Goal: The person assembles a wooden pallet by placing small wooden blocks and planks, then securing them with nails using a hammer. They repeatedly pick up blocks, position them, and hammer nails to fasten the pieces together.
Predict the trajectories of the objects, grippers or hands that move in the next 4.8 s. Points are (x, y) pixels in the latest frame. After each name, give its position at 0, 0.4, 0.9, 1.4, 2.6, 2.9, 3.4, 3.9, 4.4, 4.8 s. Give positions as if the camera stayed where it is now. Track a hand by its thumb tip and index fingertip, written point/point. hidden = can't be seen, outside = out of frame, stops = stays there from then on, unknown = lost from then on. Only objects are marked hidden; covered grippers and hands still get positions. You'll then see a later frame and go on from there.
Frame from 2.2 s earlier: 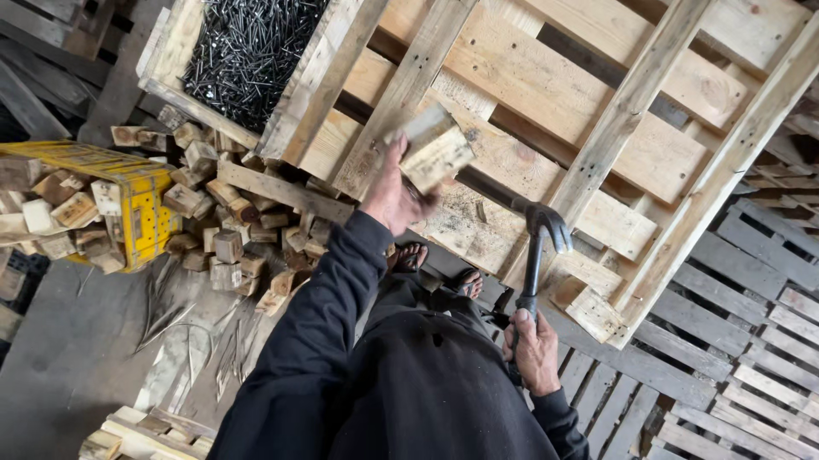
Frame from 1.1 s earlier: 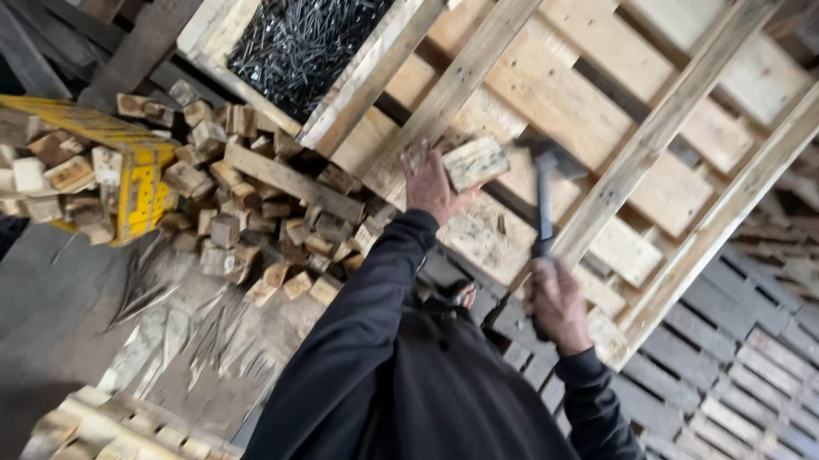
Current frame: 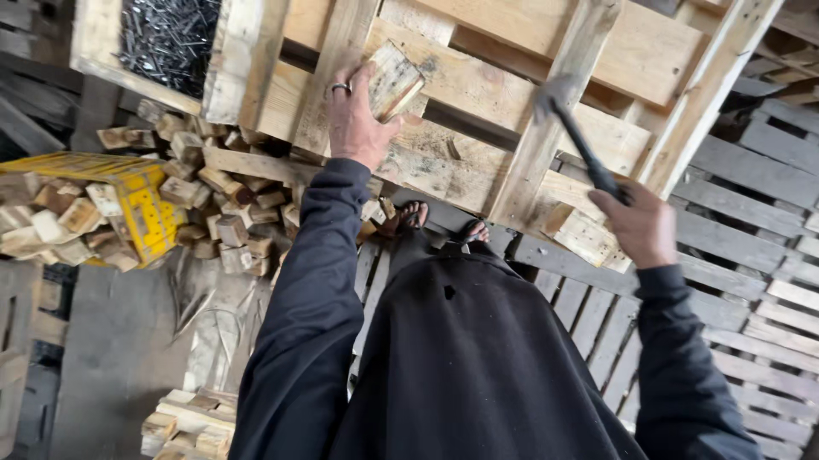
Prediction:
claw hammer with black grip: (582, 147) (622, 161) (633, 184) stops
small wooden block: (390, 79) (399, 137) (459, 202) (463, 207) (460, 202) (459, 198) (462, 199) (560, 167) (387, 156) (366, 135)
small wooden block: hidden (390, 91) (390, 91) (390, 91) (405, 97) (394, 98) (370, 153) (476, 209) (483, 206) (483, 206)
left hand: (408, 123)/(365, 64) (387, 151)/(385, 141) (449, 231)/(456, 180) (439, 175)/(449, 173) (411, 86)/(393, 88) (382, 59)/(391, 92) (351, 176)/(374, 128) (461, 221)/(494, 189) (392, 216)/(364, 192) (325, 161)/(334, 159)
right hand: (594, 196)/(613, 194) (623, 200)/(636, 188) (498, 282)/(498, 273) (445, 225)/(498, 207) (470, 226)/(443, 177) (468, 223)/(442, 174) (468, 225)/(441, 176) (546, 204)/(604, 148) (384, 191)/(376, 125) (347, 187)/(340, 121)

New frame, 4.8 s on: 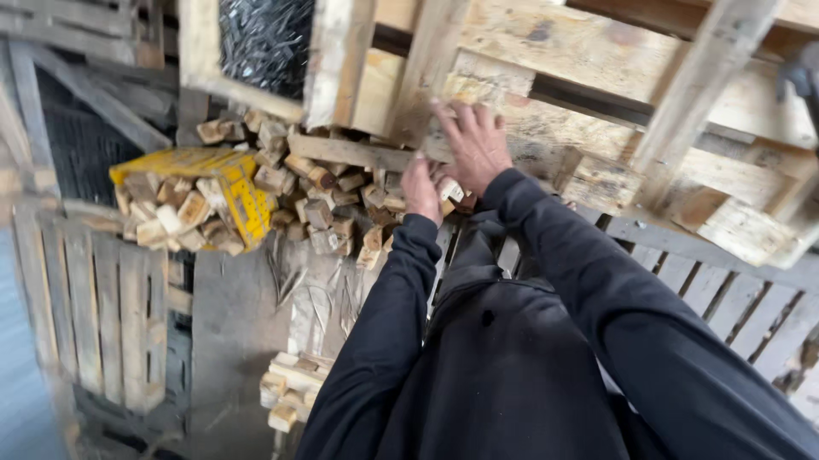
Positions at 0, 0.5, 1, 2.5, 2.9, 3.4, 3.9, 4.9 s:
small wooden block: (461, 112) (451, 146) (446, 144) hidden hidden hidden hidden hidden
pale weathered wooden plank: hidden hidden hidden hidden hidden (744, 131) (763, 113) outside
left hand: (416, 145)/(422, 141) (443, 172)/(467, 118) (445, 185)/(467, 120) (726, 210)/(705, 213) (755, 146)/(729, 156) (732, 169)/(708, 153) (760, 144)/(725, 152) outside
right hand: (440, 172)/(433, 100) (572, 221)/(589, 159) (591, 202)/(585, 160) (744, 248)/(729, 242) (794, 178)/(767, 185) (783, 161)/(766, 165) (808, 150)/(767, 157) outside

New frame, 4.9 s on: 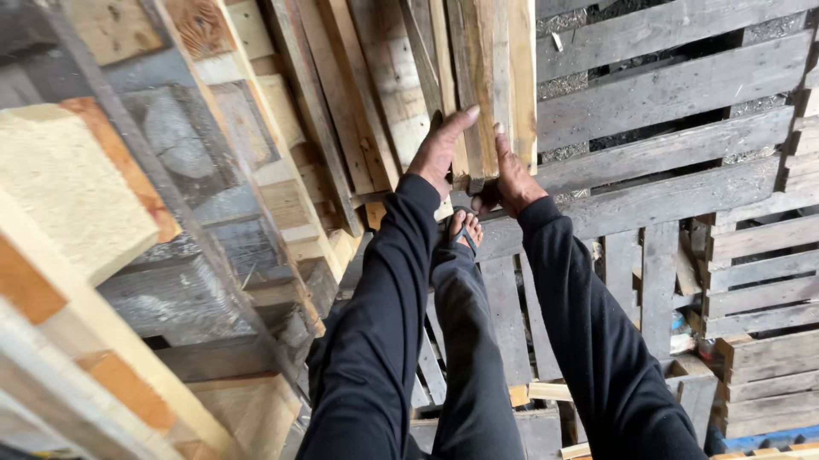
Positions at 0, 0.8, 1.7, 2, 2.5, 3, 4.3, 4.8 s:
brown wooden plank: (484, 87) (600, 234) hidden outside outside outside outside outside
dark grey wooden plank: (458, 83) (541, 232) outside outside stops
pale weathered wooden plank: (435, 70) (504, 229) hidden hidden hidden hidden hidden hidden
left hand: (479, 98)/(470, 99) (535, 319)/(538, 295) outside outside outside (19, 447)/(1, 421) outside outside
right hand: (497, 101)/(481, 128) (539, 351)/(514, 314) unknown

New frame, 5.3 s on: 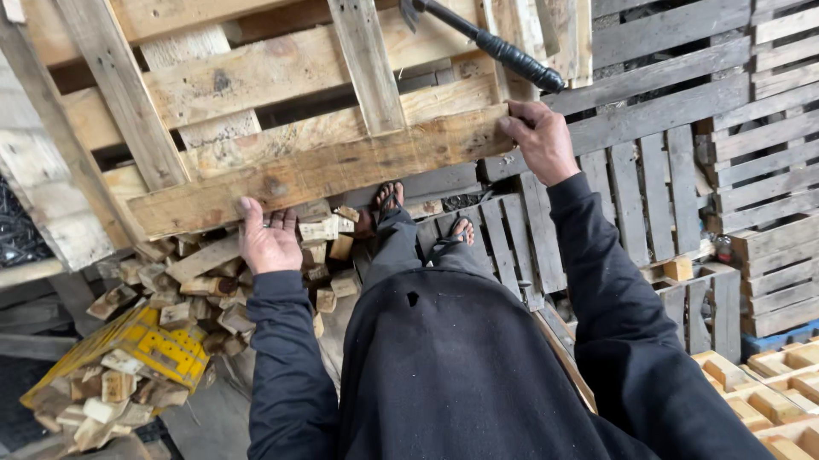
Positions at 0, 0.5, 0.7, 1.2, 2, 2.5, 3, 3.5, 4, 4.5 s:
brown wooden plank: (326, 171) (335, 177) (339, 180) (347, 182) (345, 172) (172, 193) stops
handful of steel nails: hidden hidden hidden hidden hidden hidden hidden hidden (1, 188) outside
left hand: (244, 201)/(251, 197) (456, 186)/(437, 109) (460, 180)/(449, 116) (466, 180)/(464, 120) (479, 173)/(474, 88) (424, 258)/(418, 247) (39, 195)/(28, 191) (28, 157)/outside outside outside
right hand: (499, 124)/(504, 106) (478, 176)/(491, 115) (473, 166)/(477, 111) (475, 165)/(481, 117) (483, 161)/(492, 95) (440, 273)/(430, 260) (365, 238)/(350, 224) (63, 179)/(44, 182) (35, 173)/outside outside

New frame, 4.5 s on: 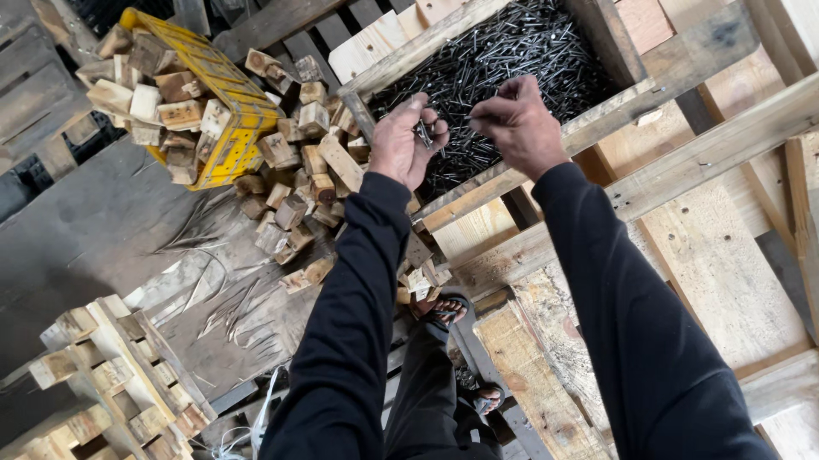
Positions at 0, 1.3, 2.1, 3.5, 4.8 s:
handful of steel nails: (424, 132) (449, 133) outside outside outside
left hand: (415, 97)/(429, 95) (418, 95)/(448, 89) outside outside outside
right hand: (473, 128)/(475, 121) (506, 80)/(493, 78) outside outside outside

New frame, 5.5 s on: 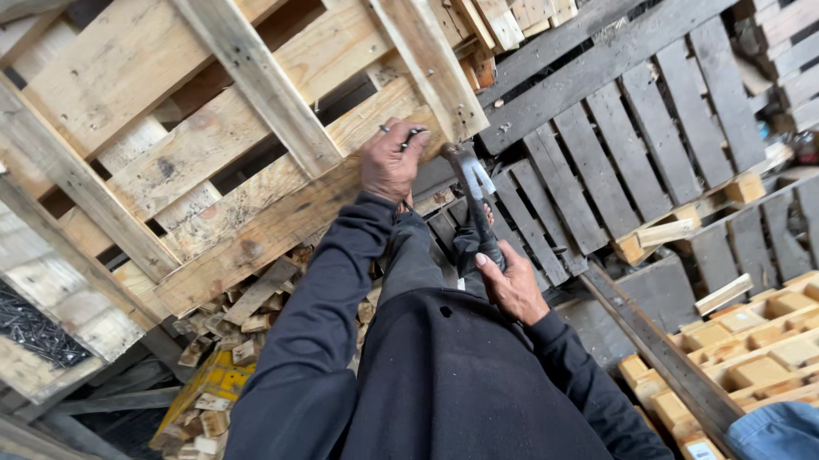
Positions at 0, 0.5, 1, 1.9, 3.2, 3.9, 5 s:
claw hammer with black grip: (479, 215) (489, 189) (586, 168) (563, 115) (476, 163) (670, 252) (478, 181)
handful of steel nails: (407, 138) (424, 131) (390, 103) (380, 101) (371, 134) (345, 122) (324, 117)
left hand: (427, 134)/(422, 130) (442, 122)/(437, 116) (396, 103)/(399, 91) (382, 91)/(384, 91) (398, 123)/(394, 124) (354, 119)/(352, 98) (318, 114)/(324, 107)
right hand: (479, 256)/(484, 263) (488, 241)/(494, 246) (526, 236)/(530, 239) (580, 206)/(567, 211) (484, 202)/(491, 215) (541, 273)/(527, 257) (499, 210)/(505, 204)

